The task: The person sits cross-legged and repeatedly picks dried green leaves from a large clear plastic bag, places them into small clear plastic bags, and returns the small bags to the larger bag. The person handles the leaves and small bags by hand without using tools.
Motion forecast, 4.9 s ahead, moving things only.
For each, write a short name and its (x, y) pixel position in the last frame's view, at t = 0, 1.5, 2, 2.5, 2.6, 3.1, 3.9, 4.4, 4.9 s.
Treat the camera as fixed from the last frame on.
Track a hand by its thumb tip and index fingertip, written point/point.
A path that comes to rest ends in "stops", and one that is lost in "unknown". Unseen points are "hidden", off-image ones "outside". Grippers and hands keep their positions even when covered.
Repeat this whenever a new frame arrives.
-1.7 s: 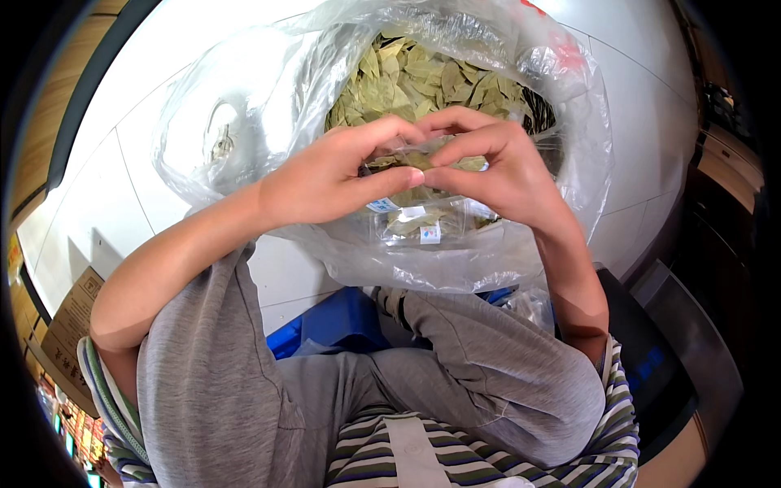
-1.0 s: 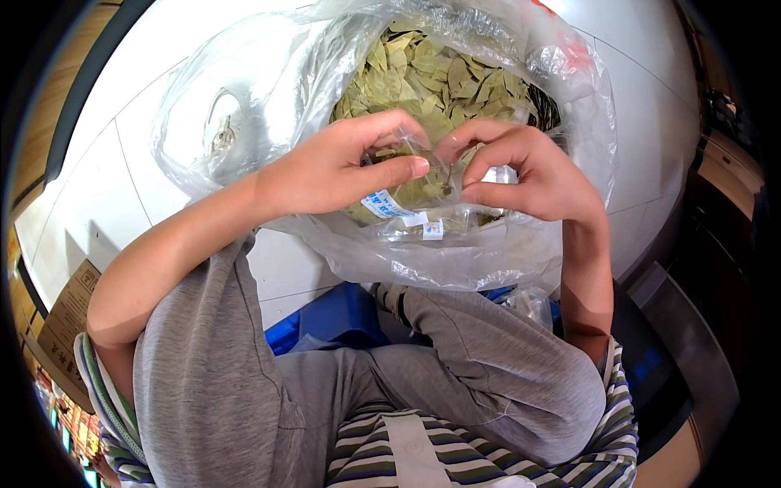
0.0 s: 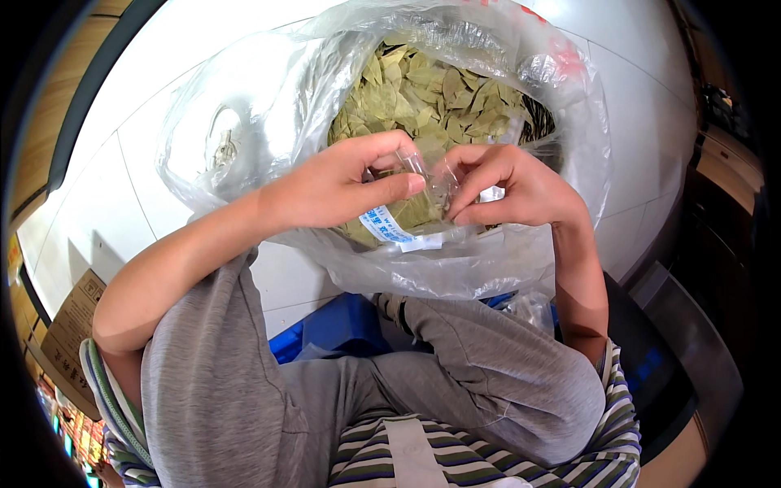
small clear labelled bag of leaves: (400, 205) (378, 203) stops
oval dried green leaf: hidden (456, 104) (467, 114) (479, 120) (478, 120) hidden hidden hidden hidden
left hand: (415, 184)/(423, 176) (391, 189)/(389, 180) (390, 190)/(389, 181) (387, 199)/(389, 188) (387, 199)/(389, 188) (396, 200)/(389, 187) (396, 196)/(392, 182) stops
right hand: (460, 226)/(451, 216) (476, 118)/(466, 108) (481, 133)/(471, 125) (492, 134)/(486, 139) (488, 132)/(483, 138) (390, 101)/(405, 113) (474, 89)/(464, 89) (445, 115)/(461, 113) (484, 113)/(480, 104)

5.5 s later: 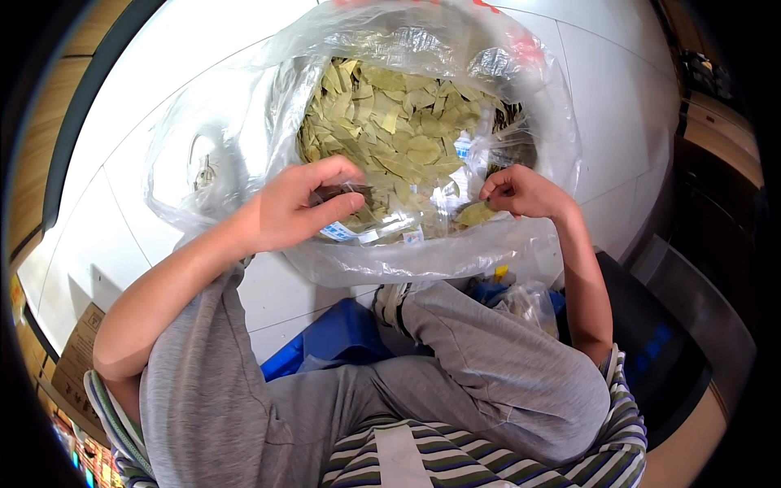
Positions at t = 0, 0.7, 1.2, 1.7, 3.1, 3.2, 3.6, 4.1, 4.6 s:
small clear labelled bag of leaves: (421, 218) (421, 218) (421, 218) (418, 193) (409, 189) (407, 190) (422, 186) stops
dried green leaf: (476, 215) (450, 222) (454, 218) hidden hidden hidden hidden hidden hidden
right hand: (494, 205)/(486, 203) (468, 219)/(460, 216) (468, 217)/(463, 215) (447, 193)/(430, 164) (450, 180)/(449, 155) (446, 184)/(445, 164) (464, 181)/(466, 168) (457, 137)/(451, 110) (419, 111)/(418, 101)

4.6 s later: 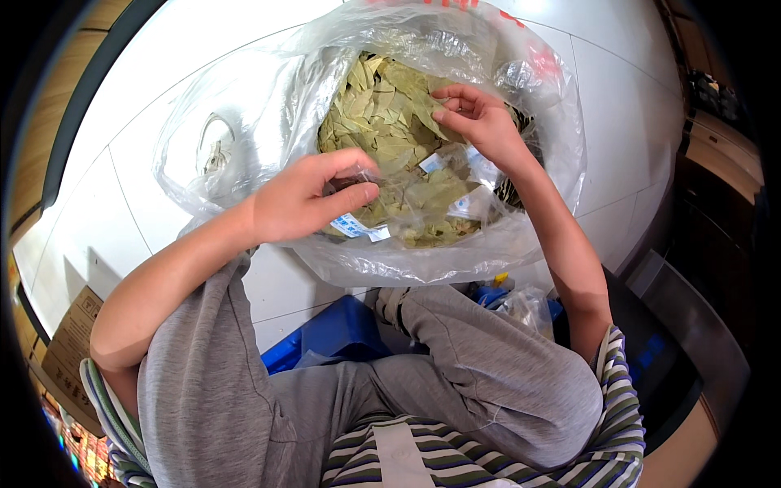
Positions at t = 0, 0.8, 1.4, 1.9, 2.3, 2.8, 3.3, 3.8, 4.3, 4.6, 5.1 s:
small clear labelled bag of leaves: (364, 205) (365, 204) (364, 205) (364, 205) (364, 202) (361, 148) (442, 176) (424, 181) (417, 184) (389, 208) (372, 165)
small clear labelled bag of leaves: (439, 185) (439, 185) (439, 185) (439, 185) (439, 185) (452, 168) (421, 152) stops
long dried green leaf: (426, 113) (454, 138) (481, 129) (502, 129) (479, 142) hidden hidden hidden hidden hidden hidden
left hand: (370, 194)/(376, 186) (370, 193)/(376, 185) (369, 193)/(375, 184) (368, 193)/(374, 183) (369, 191)/(373, 180) (358, 145)/(354, 122) (386, 218)/(413, 176) (390, 210)/(397, 188) (394, 219)/(407, 184) (382, 225)/(391, 207) (353, 187)/(361, 166)
right hand: (437, 113)/(435, 103) (467, 140)/(456, 142) (484, 142)/(479, 125) (509, 123)/(510, 125) (486, 145)/(485, 136) (478, 179)/(475, 144) (490, 184)/(487, 98) (473, 182)/(484, 85) (469, 180)/(480, 88) (436, 211)/(434, 136) (436, 241)/(444, 225)

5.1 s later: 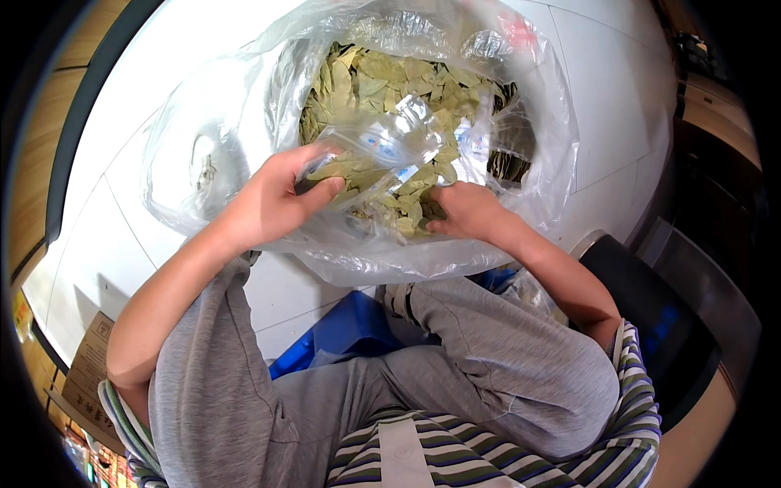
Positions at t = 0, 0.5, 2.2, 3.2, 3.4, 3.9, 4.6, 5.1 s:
small clear labelled bag of leaves: (356, 159) (357, 172) (350, 171) (336, 162) (339, 164) (361, 174) (357, 182) (363, 190)
small clear labelled bag of leaves: (400, 134) (400, 134) (400, 134) (400, 134) (400, 134) (400, 134) (400, 153) (398, 151)
dried green leaf: hidden hidden hidden (425, 189) (447, 154) (465, 113) hidden hidden
left hand: (339, 183)/(345, 161) (337, 199)/(343, 174) (338, 153)/(341, 156) (322, 151)/(327, 150) (326, 153)/(329, 154) (345, 186)/(350, 173) (339, 192)/(344, 180) (341, 202)/(346, 190)
right hand: (435, 228)/(442, 211) (427, 229)/(430, 220) (452, 202)/(451, 200) (441, 198)/(425, 179) (457, 167)/(449, 160) (467, 113)/(466, 115) (409, 148)/(428, 160) (408, 166)/(413, 153)

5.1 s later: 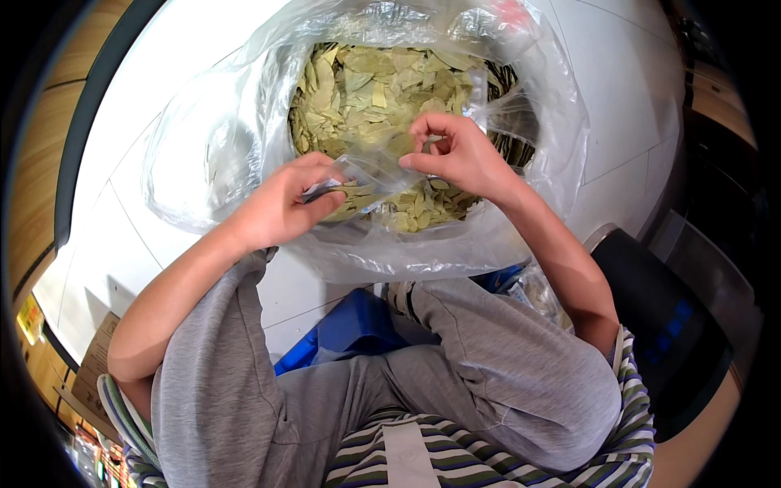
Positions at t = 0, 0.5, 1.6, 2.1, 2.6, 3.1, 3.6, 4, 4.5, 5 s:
small clear labelled bag of leaves: (360, 187) (370, 199) (360, 203) (354, 234) (348, 239) (349, 239) (346, 240) (347, 241) (342, 241) (341, 244)
small clear labelled bag of leaves: (393, 146) (397, 148) (450, 75) (436, 56) stops
handful of dried green leaves: hidden hidden hidden (394, 189) (415, 131) (417, 124) hidden hidden hidden hidden
handful of dried green leaves: hidden hidden hidden hidden hidden hidden (366, 158) (365, 159) (388, 153) (394, 163)
left hand: (338, 200)/(344, 188) (346, 213)/(352, 199) (337, 211)/(342, 203) (339, 248)/(345, 237) (341, 257)/(345, 246) (342, 255)/(345, 245) (338, 258)/(342, 250) stops
right hand: (405, 161)/(409, 148) (405, 176)/(407, 168) (501, 71)/(497, 70) (410, 202)/(413, 176) (414, 148)/(417, 135) (390, 193)/(402, 166) (352, 180)/(363, 143) (357, 177)/(362, 141) (388, 162)/(382, 134) (396, 140)/(390, 131)

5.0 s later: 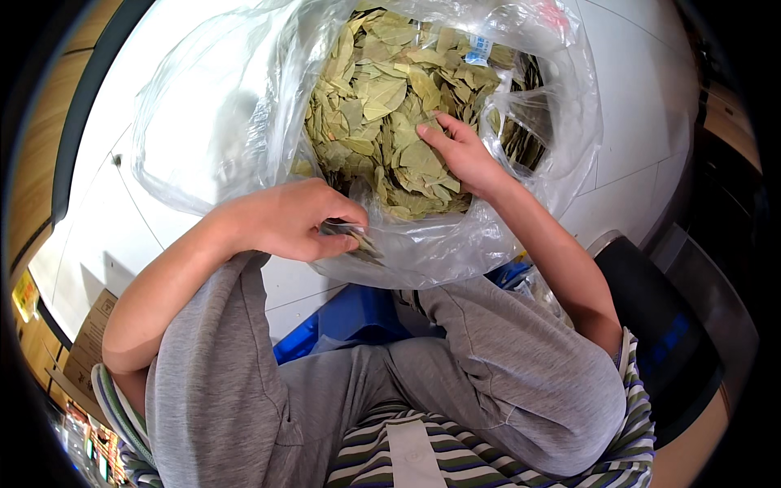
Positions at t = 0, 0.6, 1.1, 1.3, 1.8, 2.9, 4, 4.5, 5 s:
handful of dried green leaves: (417, 152) (421, 150) (418, 151) (420, 148) (419, 168) (421, 185) hidden hidden hidden
small dried green leaves: hidden hidden hidden hidden hidden hidden (410, 188) (457, 134) hidden
right hand: (417, 129)/(410, 120) (421, 134)/(413, 126) (420, 148)/(417, 128) (420, 144)/(418, 127) (418, 150)/(421, 132) (462, 138)/(460, 110) (410, 189)/(421, 189) (464, 157)/(448, 151) (463, 112)/(447, 92)

